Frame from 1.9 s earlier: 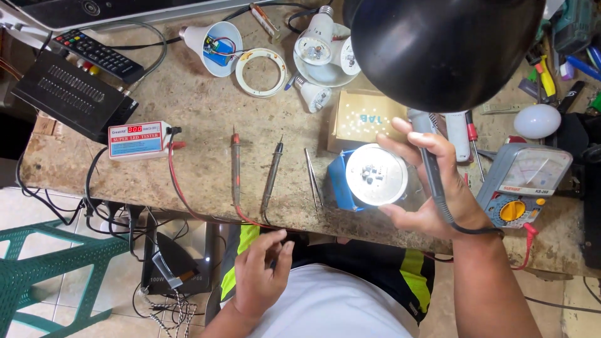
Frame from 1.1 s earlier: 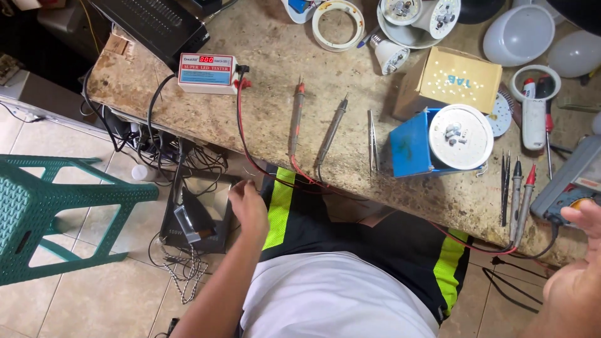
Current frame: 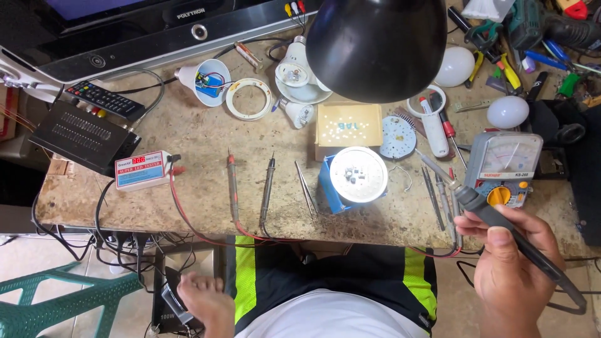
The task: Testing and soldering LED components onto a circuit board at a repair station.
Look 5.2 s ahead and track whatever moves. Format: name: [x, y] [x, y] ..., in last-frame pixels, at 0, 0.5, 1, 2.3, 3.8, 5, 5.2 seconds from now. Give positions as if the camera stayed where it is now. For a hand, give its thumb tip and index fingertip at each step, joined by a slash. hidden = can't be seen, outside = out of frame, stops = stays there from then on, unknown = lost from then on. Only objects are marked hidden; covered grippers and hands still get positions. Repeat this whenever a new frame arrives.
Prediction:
soldering iron: [471, 201] [460, 223] [406, 220] [375, 208] [370, 211] stops
left hand: [189, 275]/[194, 266] [244, 243]/[256, 249] [305, 161]/[309, 159] [315, 164]/[317, 165] stops
right hand: [497, 230]/[501, 208] [475, 241]/[494, 227] [411, 246]/[422, 227] [376, 227]/[386, 211] [370, 231]/[380, 214] stops

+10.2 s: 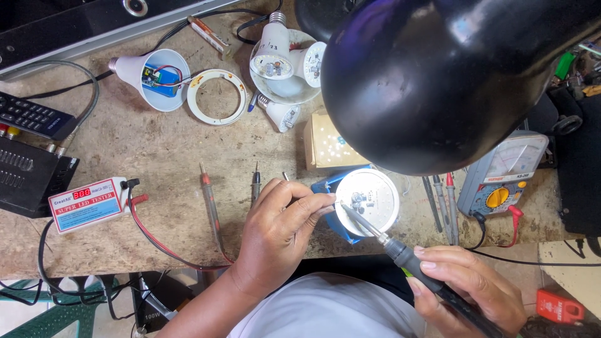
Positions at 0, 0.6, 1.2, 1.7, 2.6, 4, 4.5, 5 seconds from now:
soldering iron: [403, 255] [528, 259] outside outside [581, 136] stops
red-tipped test probe: [210, 207] [210, 207] [210, 207] [210, 207] [210, 207] [214, 263] [300, 259] [297, 240]
black-tipped test probe: [255, 189] [255, 189] [255, 189] [255, 189] [255, 189] outside [487, 221] [475, 200]
short piece of solder wire: [338, 201] [357, 269] hidden hidden hidden hidden hidden hidden
left hand: [325, 206]/[329, 198] [348, 272]/[350, 262] [372, 278]/[373, 272] [373, 279]/[380, 257] [391, 236]/[354, 176] [220, 270]/[223, 252] [303, 243]/[293, 241] [318, 230]/[317, 203]
right hand: [409, 279]/[423, 265] [538, 297]/[561, 275] outside outside [568, 214]/[592, 199] [332, 328]/[323, 316] [448, 213]/[456, 190] [420, 195]/[420, 181]

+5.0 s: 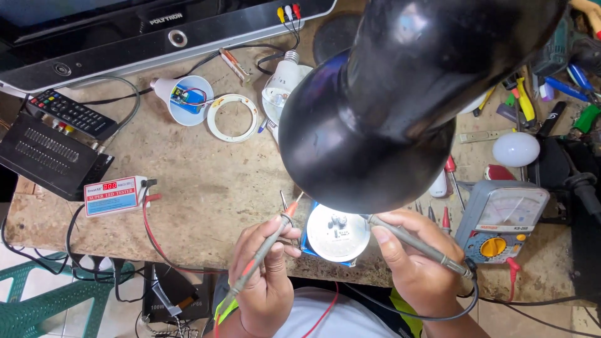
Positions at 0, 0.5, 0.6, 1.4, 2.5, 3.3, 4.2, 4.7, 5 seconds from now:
red-tipped test probe: [260, 254] [269, 257] [270, 256] [274, 256] [274, 256] [280, 251] stops
black-tipped test probe: [418, 244] [406, 240] [405, 239] [408, 214] [404, 211] [409, 226] stops
left hand: [274, 248]/[279, 224] [294, 244]/[294, 228] [294, 241]/[295, 228] [294, 244]/[296, 228] [295, 244]/[295, 228] [299, 238]/[303, 224] stops
right hand: [380, 231]/[384, 218] [369, 227]/[370, 219] [368, 226]/[369, 218] [370, 209]/[368, 207] [365, 210]/[361, 205] [375, 216]/[374, 209] [369, 217]/[367, 211] stops

